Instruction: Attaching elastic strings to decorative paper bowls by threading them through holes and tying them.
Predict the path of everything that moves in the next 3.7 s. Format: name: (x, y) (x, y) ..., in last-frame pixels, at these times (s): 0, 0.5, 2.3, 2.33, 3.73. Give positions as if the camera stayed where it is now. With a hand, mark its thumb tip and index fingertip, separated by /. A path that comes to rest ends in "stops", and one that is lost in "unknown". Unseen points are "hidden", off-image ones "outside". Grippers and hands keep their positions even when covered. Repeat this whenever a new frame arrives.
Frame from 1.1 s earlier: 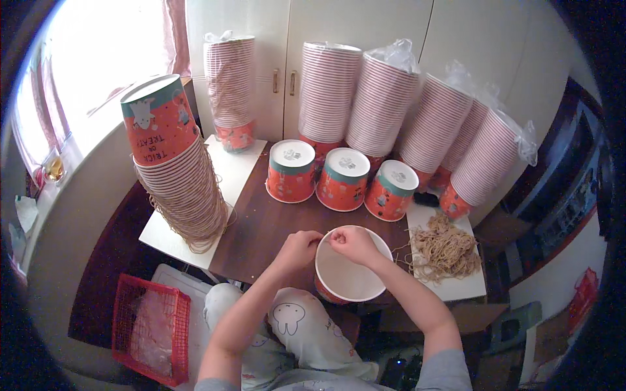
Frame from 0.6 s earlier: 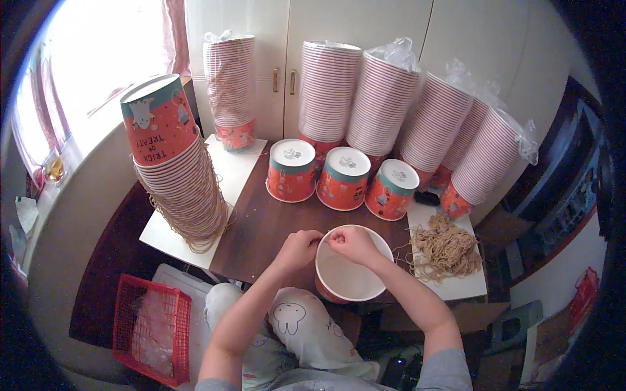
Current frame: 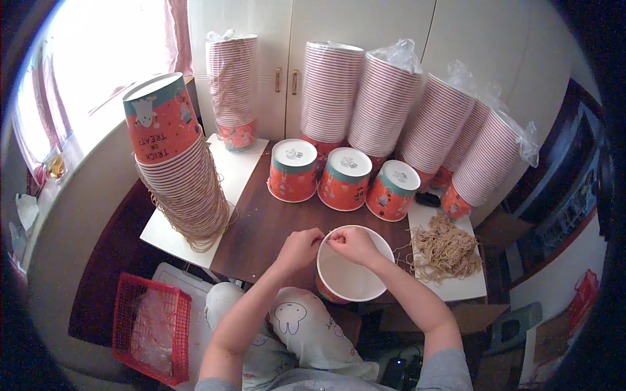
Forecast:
orange paper bowl with white interior: (354, 267) (351, 267) (327, 253) stops
tan elastic string: (327, 239) (319, 230) (335, 230) (335, 230) (349, 263)
left hand: (320, 241)/(322, 238) (283, 216)/(285, 223) (302, 221)/(303, 231) (300, 220)/(302, 230) (348, 266)/(344, 264)
right hand: (330, 242)/(332, 240) (347, 243)/(349, 234) (370, 241)/(370, 237) (372, 241)/(372, 237) (357, 265)/(352, 256)

